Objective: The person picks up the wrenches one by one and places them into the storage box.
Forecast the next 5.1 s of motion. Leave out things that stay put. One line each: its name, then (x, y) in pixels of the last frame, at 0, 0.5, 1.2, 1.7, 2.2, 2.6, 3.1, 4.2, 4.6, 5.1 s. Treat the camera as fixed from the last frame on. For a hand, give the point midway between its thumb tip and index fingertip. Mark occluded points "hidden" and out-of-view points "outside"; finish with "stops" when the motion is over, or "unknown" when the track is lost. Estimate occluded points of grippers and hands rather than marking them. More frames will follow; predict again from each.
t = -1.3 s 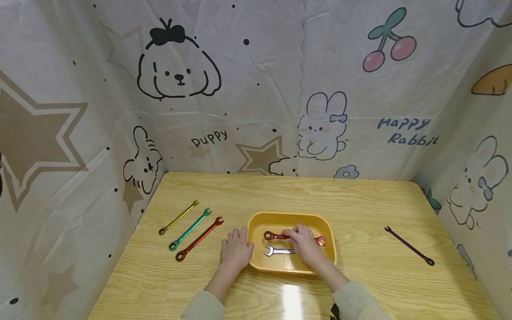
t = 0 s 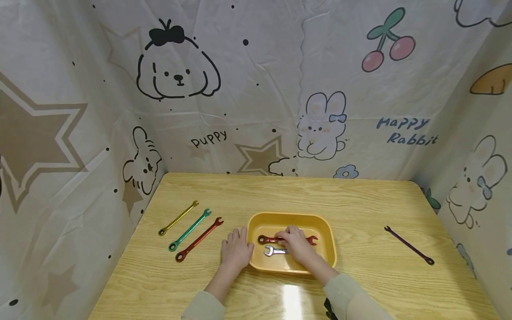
right hand: (275, 238) (275, 240) (275, 240) (276, 239) (283, 233) (290, 230) (306, 224) (353, 222) (367, 225) (380, 226)

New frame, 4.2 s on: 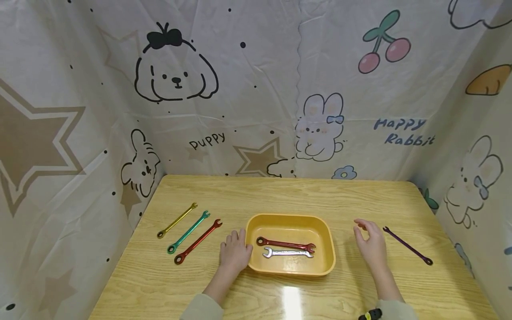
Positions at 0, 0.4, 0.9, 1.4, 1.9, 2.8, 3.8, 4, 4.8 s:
right hand: (351, 223) (365, 225) (378, 227) (385, 233) (395, 237) stops

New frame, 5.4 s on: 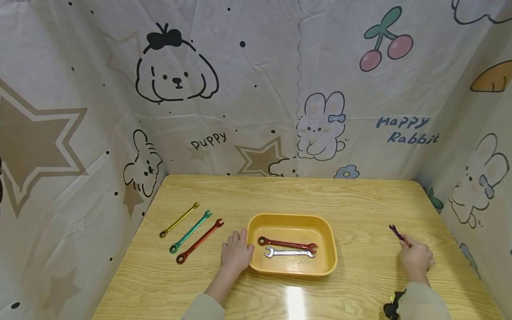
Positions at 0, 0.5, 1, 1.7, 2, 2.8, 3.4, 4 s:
purple ratchet wrench: (410, 246) (409, 247) (406, 247) (399, 240) (392, 232) (366, 219) (343, 213) (328, 215)
right hand: (399, 236) (398, 236) (397, 236) (389, 229) (381, 222) (355, 211) (333, 208) (318, 210)

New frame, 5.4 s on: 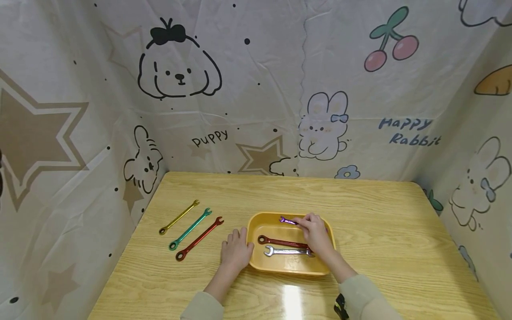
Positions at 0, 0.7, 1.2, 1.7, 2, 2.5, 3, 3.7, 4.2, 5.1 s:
purple ratchet wrench: (303, 225) (300, 228) (298, 230) (297, 232) stops
right hand: (293, 221) (289, 226) (288, 227) (287, 229) (286, 230) (286, 231) (286, 231) (286, 231) (287, 230) (297, 225)

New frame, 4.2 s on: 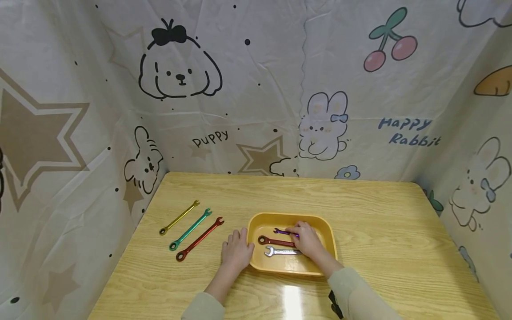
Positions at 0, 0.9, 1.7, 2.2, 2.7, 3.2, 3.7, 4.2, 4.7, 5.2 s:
left hand: (250, 236) (250, 236) (250, 236) (250, 236) (250, 236) (250, 236) (250, 234) (246, 227) (230, 226) (218, 227)
right hand: (287, 230) (298, 225) (324, 233) (327, 237) stops

